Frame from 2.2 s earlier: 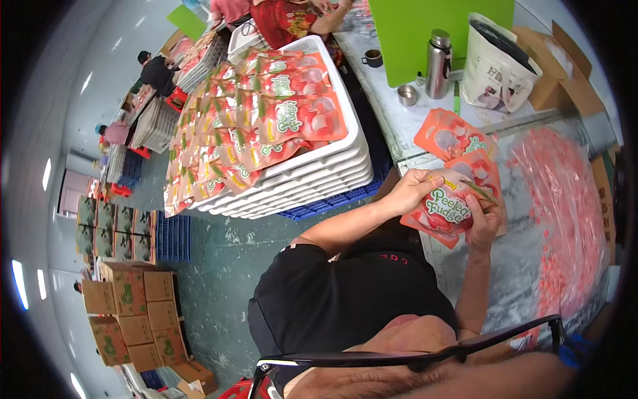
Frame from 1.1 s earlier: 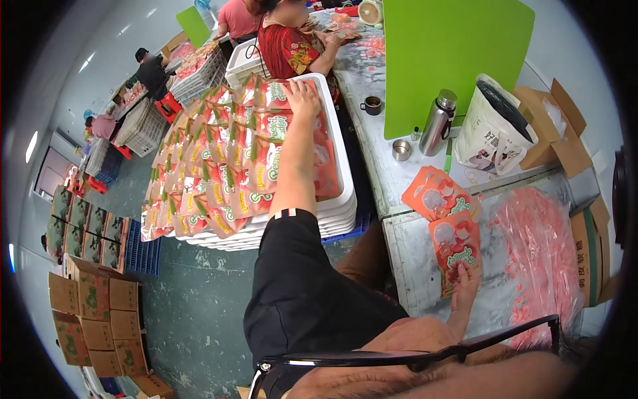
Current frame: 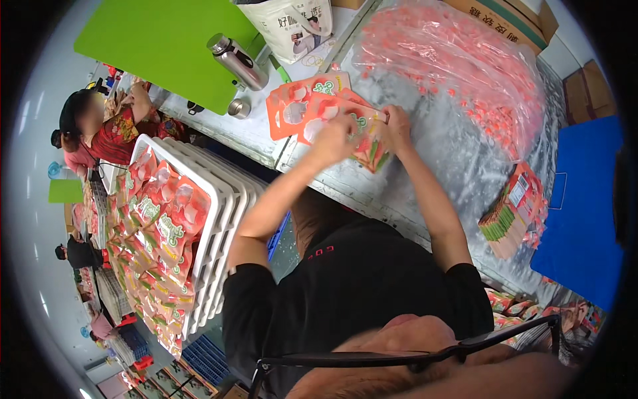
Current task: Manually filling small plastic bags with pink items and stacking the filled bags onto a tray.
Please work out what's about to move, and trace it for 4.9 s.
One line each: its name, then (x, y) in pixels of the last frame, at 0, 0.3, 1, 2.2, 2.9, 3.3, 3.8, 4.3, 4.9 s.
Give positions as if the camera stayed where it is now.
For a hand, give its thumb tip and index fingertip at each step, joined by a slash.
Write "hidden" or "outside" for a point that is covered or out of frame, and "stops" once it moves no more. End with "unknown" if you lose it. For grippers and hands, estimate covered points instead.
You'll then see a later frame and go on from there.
red Peeled Fudge pouch: (337, 124) (325, 130) (308, 129) (312, 145) (322, 140) (315, 138) (368, 162) (357, 171) (350, 176)
red Peeled Fudge pouch: hidden (366, 150) (336, 106) stops
left hand: (360, 137)/(351, 134) (363, 148)/(347, 134) (339, 138)/(338, 141) (346, 152)/(338, 151) (338, 152)/(326, 155) (344, 151)/(332, 160) (372, 185)/(370, 157) (354, 187)/(368, 143) (349, 187)/(356, 151)
right hand: (374, 120)/(383, 109) (367, 116)/(370, 105) (338, 89)/(336, 79) (345, 144)/(351, 147) (350, 148)/(352, 135) (350, 182)/(346, 170) (354, 194)/(348, 182) (393, 120)/(399, 116) (409, 140)/(412, 115)

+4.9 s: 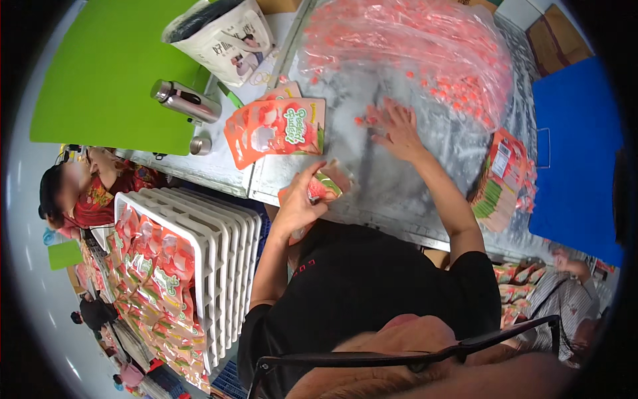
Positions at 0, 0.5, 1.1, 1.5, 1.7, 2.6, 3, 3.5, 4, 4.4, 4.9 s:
red Peeled Fudge pouch: (317, 194) (307, 197) (297, 196) (288, 194) (289, 192) (315, 186) (332, 184) (337, 179) (327, 182) stops
handful of pink wrapped candies: (375, 120) (389, 141) (389, 141) (354, 151) (338, 159) (348, 167) (341, 163) hidden hidden hidden hidden
handful of pink wrapped candies: hidden hidden hidden (437, 134) (437, 134) (437, 134) (437, 134) (437, 134) (437, 134) (419, 139) (385, 139)
left hand: (321, 202)/(320, 164) (310, 203)/(306, 169) (302, 202)/(296, 168) (292, 203)/(284, 170) (293, 202)/(285, 170) (327, 201)/(323, 162) (345, 199)/(328, 156) (348, 198)/(327, 158) (339, 201)/(316, 162) stops
right hand: (375, 135)/(372, 109) (402, 158)/(410, 129) (416, 149)/(423, 126) (341, 180)/(338, 142) (326, 187)/(322, 151) (344, 164)/(344, 157) (339, 157)/(336, 145) (384, 89)/(392, 74) (383, 125)/(391, 112) (417, 141)/(422, 118) (375, 161)/(369, 134)

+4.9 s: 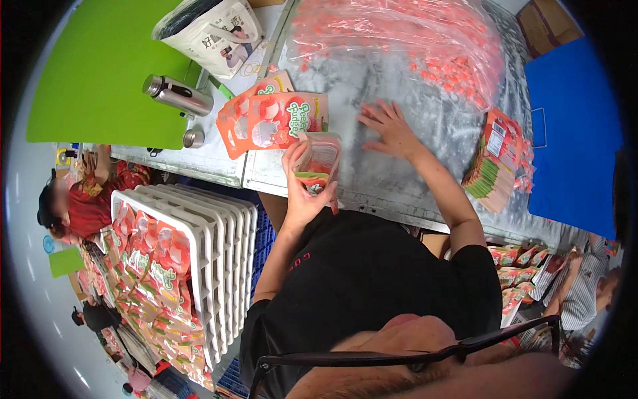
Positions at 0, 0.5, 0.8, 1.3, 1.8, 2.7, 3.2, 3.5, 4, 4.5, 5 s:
red Peeled Fudge pouch: (318, 166) (333, 162) (340, 167) (329, 158) (322, 162) (307, 165) (307, 165) (308, 167) (308, 164) (315, 165) (345, 164)
handful of pink wrapped candies: (377, 120) (383, 124) (337, 140) hidden hidden hidden hidden hidden hidden hidden hidden
handful of pink wrapped candies: hidden hidden hidden hidden (405, 87) (386, 124) (386, 124) (379, 111) (396, 143) (378, 157) (394, 143)
left hand: (332, 185)/(305, 145) (345, 185)/(319, 143) (353, 184)/(329, 140) (346, 179)/(311, 137) (336, 182)/(307, 142) (324, 184)/(293, 147) (324, 186)/(293, 148) (324, 184)/(294, 147) (325, 185)/(296, 148) (331, 185)/(303, 146) (357, 187)/(330, 144)
right hand: (368, 144)/(360, 117) (367, 128)/(374, 128) (327, 145)/(331, 121) (380, 103)/(375, 92) (395, 107)/(400, 86) (402, 110)/(395, 98) (417, 118)/(412, 103) (373, 116)/(363, 105) (397, 150)/(391, 123) (367, 173)/(361, 148) (400, 119)/(389, 119)

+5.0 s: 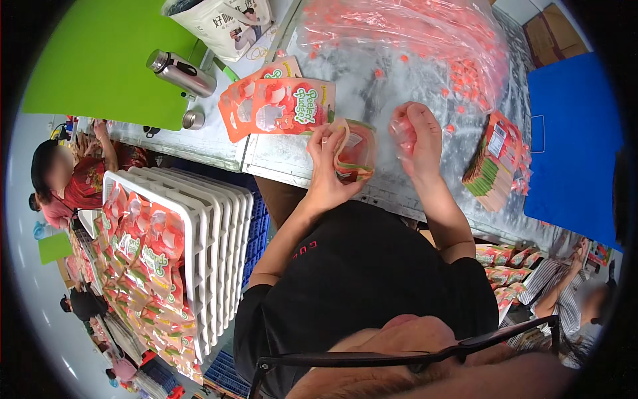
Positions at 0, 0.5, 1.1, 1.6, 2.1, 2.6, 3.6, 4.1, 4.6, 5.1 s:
red Peeled Fudge pouch: (353, 152) (354, 142) (338, 149) (342, 155) (338, 156) (344, 148) (337, 164) (190, 156) (119, 197) (119, 215)
handful of pink wrapped candies: (404, 134) (374, 133) hidden hidden hidden hidden hidden hidden hidden hidden
left hand: (362, 177)/(340, 130) (363, 169)/(343, 124) (362, 171)/(305, 135) (344, 180)/(335, 134) (351, 164)/(349, 134) (338, 162)/(335, 139) (306, 148)/(319, 148) (144, 196)/(155, 177) (112, 196)/(97, 212) (334, 119)/(318, 110)
right hand: (411, 110)/(401, 110) (399, 111)/(375, 102) (358, 168)/(346, 152) (370, 179)/(353, 161) (364, 170)/(363, 170) (364, 142)/(359, 132) (344, 142)/(337, 142) (318, 103)/(302, 96) (376, 120)/(369, 120) (386, 132)/(380, 131)

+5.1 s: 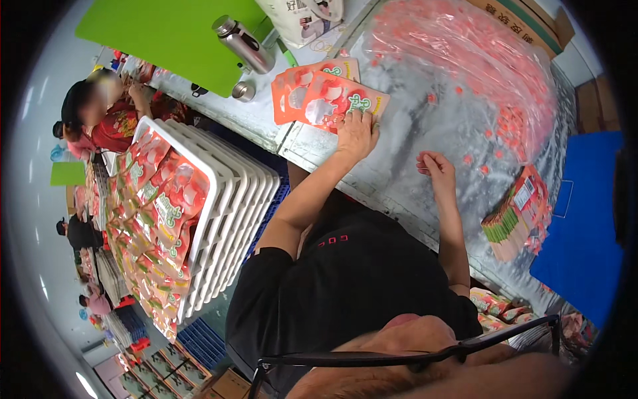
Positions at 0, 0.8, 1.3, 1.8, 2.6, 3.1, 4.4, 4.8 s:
red Peeled Fudge pouch: (344, 104) (352, 106) (343, 118) (340, 121) (341, 124) (342, 126) (387, 187) (376, 175)
left hand: (379, 130)/(366, 116) (373, 137)/(369, 136) (379, 144)/(372, 139) (378, 147)/(370, 146) (378, 148)/(370, 148) (376, 150)/(370, 147) (383, 209)/(414, 172) (373, 194)/(389, 157)
right hand: (425, 156)/(419, 153) (378, 143)/(377, 138) (362, 141)/(360, 134) (322, 137)/(320, 133) (321, 141)/(319, 136) (328, 144)/(324, 139) (385, 205)/(388, 192) (457, 148)/(484, 130)

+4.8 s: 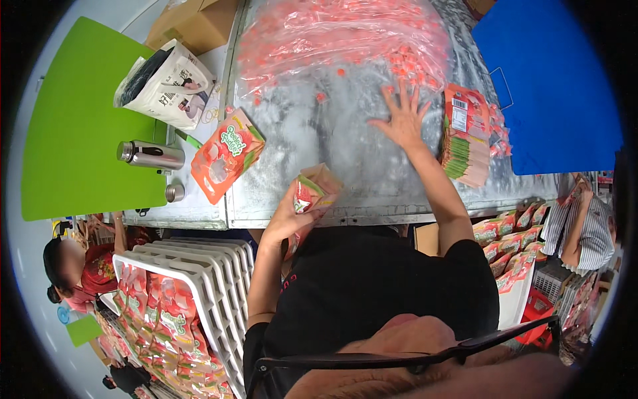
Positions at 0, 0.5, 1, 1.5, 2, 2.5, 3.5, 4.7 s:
red Peeled Fudge pouch: (311, 198) (300, 205) (278, 209) (276, 211) (268, 213) (285, 201) (286, 187) (276, 193)
handful of pink wrapped candies: (404, 92) (364, 105) (347, 148) (336, 158) (332, 171) (335, 176) hidden hidden
left hand: (316, 216)/(311, 176) (308, 222)/(298, 184) (288, 226)/(272, 188) (284, 226)/(266, 190) (278, 226)/(260, 193) (292, 220)/(273, 185) (299, 200)/(268, 173) (290, 201)/(263, 181)
right hand: (371, 123)/(385, 89) (352, 121)/(358, 94) (392, 112)/(386, 97) (337, 171)/(331, 140) (343, 169)/(335, 142) (331, 181)/(322, 170) (326, 95)/(321, 86) (354, 70)/(357, 57)

